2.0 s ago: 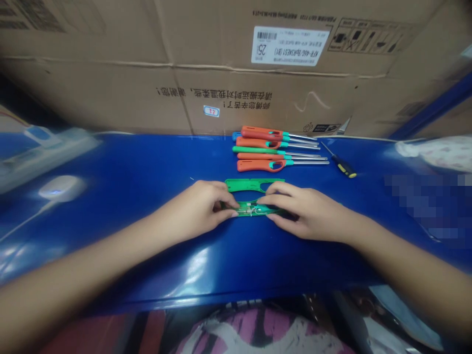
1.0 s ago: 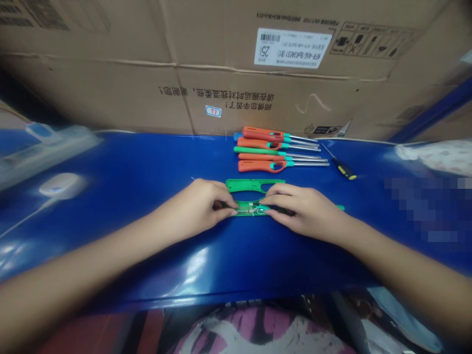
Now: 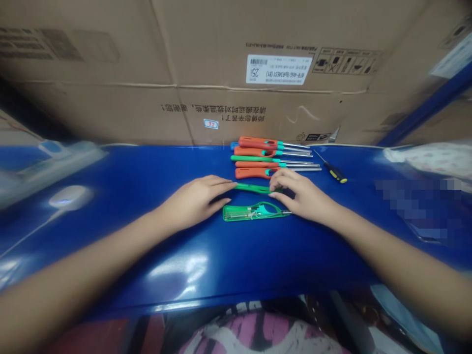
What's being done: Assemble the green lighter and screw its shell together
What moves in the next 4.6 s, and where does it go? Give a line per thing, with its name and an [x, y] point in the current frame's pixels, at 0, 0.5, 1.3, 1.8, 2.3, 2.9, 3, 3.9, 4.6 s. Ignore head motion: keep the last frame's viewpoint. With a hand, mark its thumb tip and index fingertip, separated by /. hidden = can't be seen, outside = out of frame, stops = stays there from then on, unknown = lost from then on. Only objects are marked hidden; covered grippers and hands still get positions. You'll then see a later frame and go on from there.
green lighter body with metal nozzle: [254, 211] [254, 211] [255, 215] [253, 215] [257, 205] [258, 197] [258, 197] [256, 211] [255, 201]
green lighter shell cover: [253, 188] [253, 200] [253, 210] [252, 211] [256, 202] [257, 194] [257, 195] [255, 210] [253, 199]
left hand: [229, 199]/[239, 186] [236, 213]/[240, 196] [233, 220]/[239, 208] [235, 221]/[239, 210] [243, 211]/[240, 202] [237, 201]/[233, 197] [237, 202]/[233, 198] [249, 221]/[249, 206] [242, 212]/[244, 203]
right hand: [272, 193]/[272, 194] [269, 205]/[262, 188] [268, 219]/[260, 204] [267, 221]/[259, 203] [271, 209]/[266, 203] [276, 199]/[278, 196] [276, 199]/[277, 196] [265, 221]/[255, 205] [277, 199]/[271, 195]

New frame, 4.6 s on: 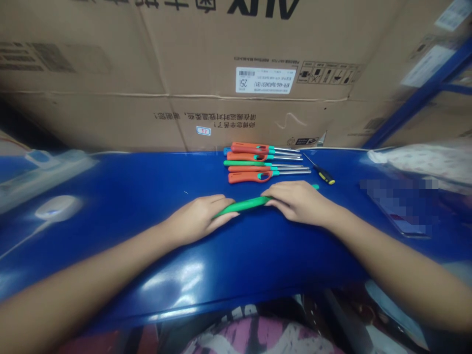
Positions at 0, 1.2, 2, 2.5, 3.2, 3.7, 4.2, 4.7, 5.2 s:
green lighter body with metal nozzle: [247, 205] [248, 210] [246, 221] [244, 226] [230, 211] [228, 207] [229, 211] [233, 229] [244, 231]
green lighter shell cover: [246, 204] [246, 209] [245, 220] [244, 226] [228, 211] [226, 207] [227, 211] [232, 227] [243, 231]
left hand: [235, 216]/[237, 208] [235, 221]/[236, 215] [236, 229]/[234, 226] [236, 230]/[233, 230] [227, 216]/[229, 212] [228, 212]/[227, 208] [230, 215]/[229, 214] [246, 234]/[242, 246] [247, 236]/[240, 242]
right hand: [269, 202]/[263, 199] [262, 209]/[265, 208] [255, 219]/[258, 219] [248, 225]/[255, 224] [267, 209]/[255, 190] [274, 198]/[268, 190] [271, 202]/[266, 198] [255, 226]/[252, 222] [255, 230]/[257, 231]

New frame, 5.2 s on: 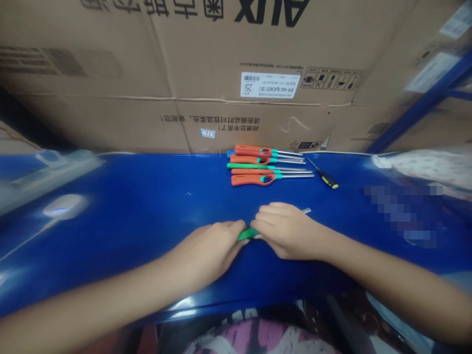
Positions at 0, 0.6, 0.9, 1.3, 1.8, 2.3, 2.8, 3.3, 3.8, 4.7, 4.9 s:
green lighter body with metal nozzle: [246, 234] [255, 208] [256, 208] [256, 208] [250, 218] [254, 221] [255, 221] [261, 220] stops
green lighter shell cover: [246, 234] [253, 207] [254, 207] [254, 207] [248, 216] [253, 220] [253, 220] [260, 219] stops
black and yellow screwdriver: [326, 179] [326, 179] [326, 179] [325, 168] [347, 134] [161, 167] [174, 166] [273, 168] [274, 175] stops
tiny silver screw: [189, 194] [189, 194] [189, 194] [189, 194] [189, 194] [189, 194] [189, 190] [246, 204] [244, 215] [246, 224] [249, 231]
left hand: [249, 239]/[243, 244] [235, 216]/[239, 204] [234, 215]/[238, 205] [231, 216]/[237, 205] [223, 226]/[227, 217] [233, 230]/[235, 220] [234, 230]/[238, 219] [246, 231]/[247, 210] [243, 218]/[243, 217] [245, 228]/[246, 228] [247, 234]/[247, 237]
right hand: [258, 233]/[259, 234] [282, 209]/[283, 205] [285, 193]/[282, 192] [318, 170]/[319, 173] [333, 132]/[329, 128] [184, 166]/[189, 170] [194, 157]/[202, 162] [284, 146]/[278, 162] [275, 162]/[274, 167] [274, 165]/[277, 168] [274, 173]/[275, 172]

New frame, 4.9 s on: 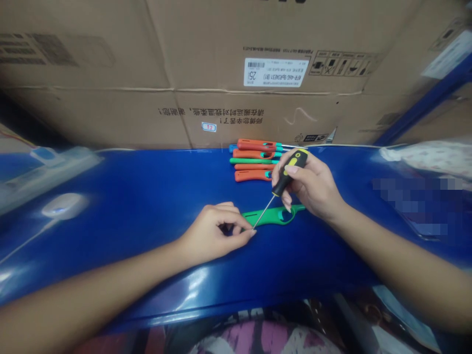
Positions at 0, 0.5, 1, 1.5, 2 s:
black and yellow screwdriver: [288, 173] [296, 184] [294, 182] [281, 190] [273, 194]
left hand: [255, 232]/[254, 236] [257, 239]/[258, 241] [257, 238]/[259, 213] [249, 233]/[257, 217] [249, 233]/[257, 217]
right hand: [284, 168]/[284, 167] [284, 197]/[291, 155] [278, 195]/[295, 156] [267, 205]/[286, 169] [265, 211]/[277, 172]

